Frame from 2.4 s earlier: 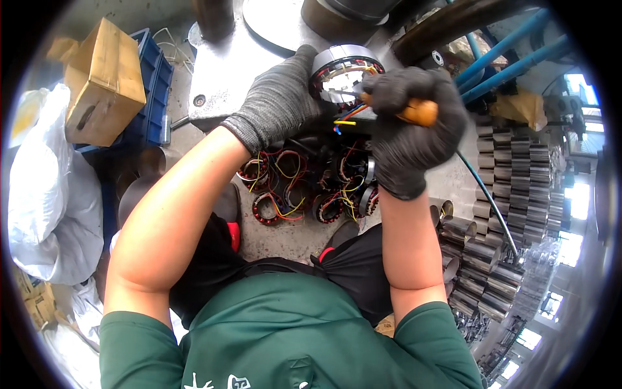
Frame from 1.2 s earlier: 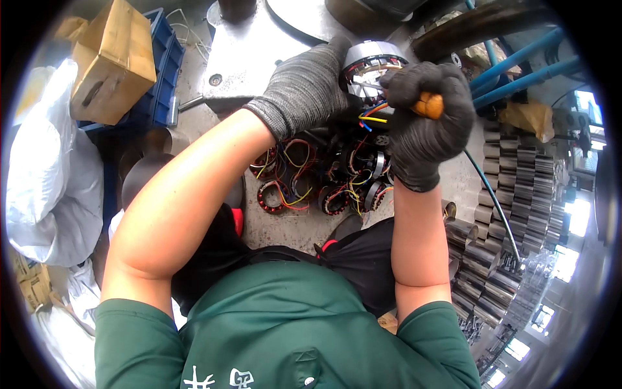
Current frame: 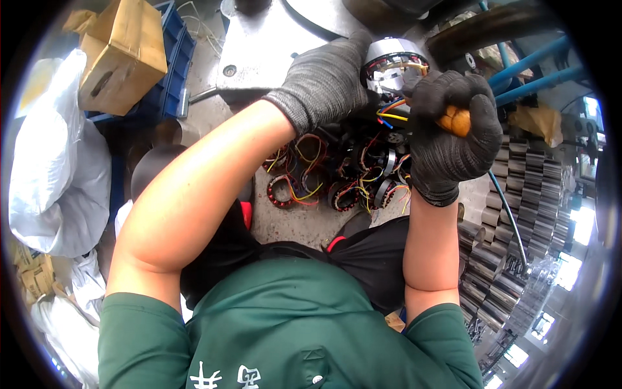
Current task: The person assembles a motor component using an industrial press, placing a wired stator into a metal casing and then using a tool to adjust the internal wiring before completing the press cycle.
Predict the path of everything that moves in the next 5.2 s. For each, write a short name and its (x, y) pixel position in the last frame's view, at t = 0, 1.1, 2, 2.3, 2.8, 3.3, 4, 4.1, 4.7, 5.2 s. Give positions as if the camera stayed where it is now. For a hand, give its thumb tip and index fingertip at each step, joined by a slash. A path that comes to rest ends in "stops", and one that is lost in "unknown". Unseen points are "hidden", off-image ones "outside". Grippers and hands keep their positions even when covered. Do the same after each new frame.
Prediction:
wired ring stator: (395, 69) (390, 65) (384, 62) (393, 67) (385, 62) (381, 57) (385, 62) (387, 64) (395, 71) (401, 76)
orange-handled screwdriver: (428, 109) (428, 111) (442, 112) (438, 121) (429, 109) (423, 114) (415, 128) (418, 124) (418, 130) (467, 180)
left hand: (378, 97)/(356, 48) (379, 96)/(350, 48) (374, 84)/(354, 32) (380, 96)/(382, 30) (371, 85)/(370, 27) (376, 86)/(361, 27) (367, 82)/(365, 27) (365, 79)/(366, 31) (372, 82)/(383, 36) (380, 86)/(414, 33)
right hand: (477, 97)/(453, 89) (488, 121)/(458, 105) (499, 135)/(477, 115) (481, 137)/(458, 121) (478, 116)/(458, 103) (467, 123)/(448, 107) (448, 143)/(430, 126) (448, 143)/(427, 125) (449, 154)/(429, 137) (524, 211)/(509, 199)

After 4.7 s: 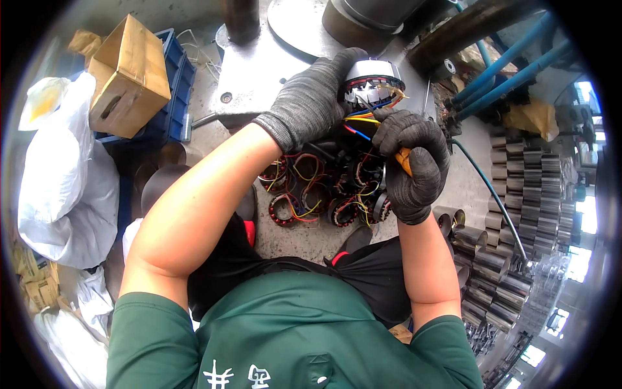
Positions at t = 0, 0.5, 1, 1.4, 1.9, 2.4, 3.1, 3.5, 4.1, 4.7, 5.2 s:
wired ring stator: (372, 88) (375, 92) (375, 91) (375, 91) (357, 88) (393, 139) (395, 158) (389, 161) (412, 171) (408, 175) (430, 170)
orange-handled screwdriver: (391, 139) (446, 179) (458, 195) (469, 186) (432, 194) (431, 204) (445, 166) hidden hidden hidden hidden
left hand: (353, 101)/(358, 56) (358, 104)/(381, 50) (390, 177)/(394, 168) (353, 107)/(342, 86) (350, 89)/(344, 69) (390, 145)/(377, 110) (362, 116)/(376, 101) (362, 108)/(384, 112) (383, 123)/(380, 109) (392, 173)/(413, 159) (401, 189)/(417, 145)
right hand: (421, 157)/(402, 144) (510, 201)/(490, 192) (523, 200)/(506, 212) (526, 194)/(511, 197) (457, 162)/(446, 143) (424, 185)/(427, 144) (433, 161)/(441, 161) (424, 155)/(424, 152) (466, 174)/(416, 142) (458, 179)/(414, 146) (473, 174)/(436, 141)

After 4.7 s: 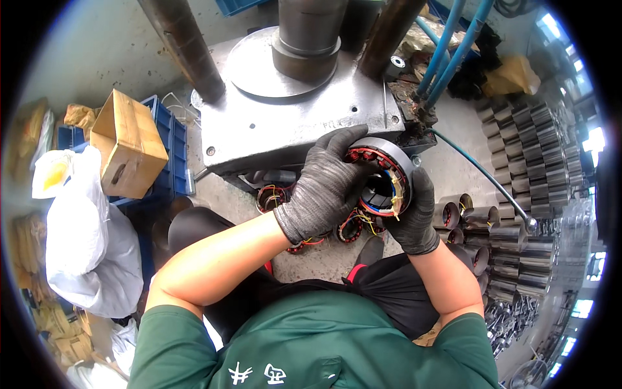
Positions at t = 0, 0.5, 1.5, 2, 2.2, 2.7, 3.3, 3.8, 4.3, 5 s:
wired ring stator: (379, 176) (402, 165) (387, 165) (391, 167) (384, 133) outside outside outside outside outside
left hand: (362, 179)/(376, 160) (364, 190)/(364, 147) (369, 210)/(384, 156) (374, 195)/(379, 132) (361, 148)/(350, 96) outside outside outside (207, 133)/(202, 113) (229, 279)/(220, 270)
right hand: (426, 165)/(380, 149) (445, 155)/(398, 137) (432, 151)/(393, 134) (429, 147)/(385, 137) (436, 131)/(395, 117) (440, 117)/(404, 112) (425, 112)/(394, 111) (424, 114)/(393, 112) (419, 152)/(405, 133) (425, 193)/(421, 185)

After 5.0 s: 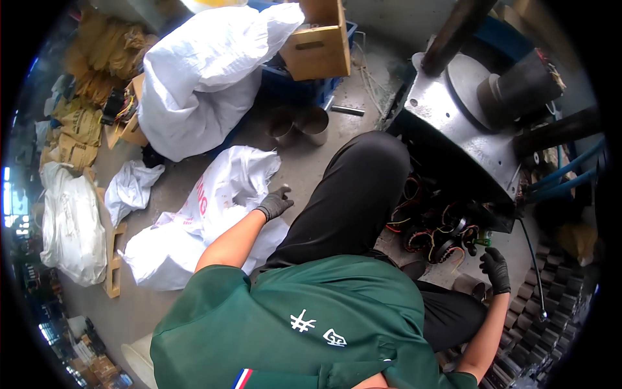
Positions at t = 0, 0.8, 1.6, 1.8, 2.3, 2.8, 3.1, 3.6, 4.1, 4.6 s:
shiny steel cylindrical casing: (283, 130) (298, 136) (543, 31) hidden (563, 58) stops
blue press lever with metal knob: (535, 265) (531, 266) (551, 242) (549, 245) (551, 255) (549, 252) (547, 254) (532, 258) (517, 267) (517, 266)
left hand: (293, 203)/(288, 190) (308, 138)/(300, 135) outside unknown
right hand: (484, 257)/(483, 250) (540, 304)/(548, 301) (577, 254)/(585, 259) (576, 256)/(582, 257) (580, 267)/(582, 262) (579, 266)/(581, 262) (577, 267)/(580, 262) (532, 285)/(534, 274) (500, 304)/(499, 309) (505, 305)/(503, 308)

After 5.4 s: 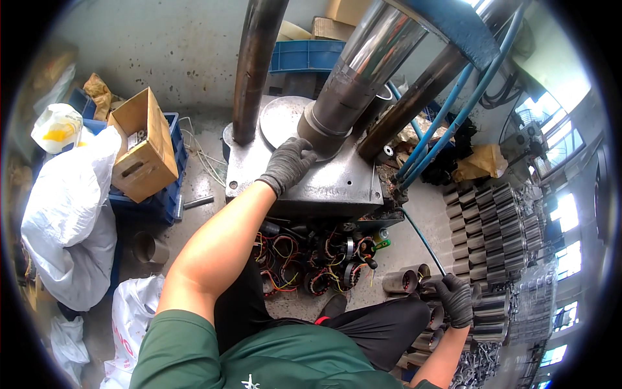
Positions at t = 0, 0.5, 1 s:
blue press lever with metal knob: (426, 245) (427, 246) (452, 216)
right hand: (437, 283)/(438, 284) (440, 284)/(440, 284) (498, 195)/(498, 191)

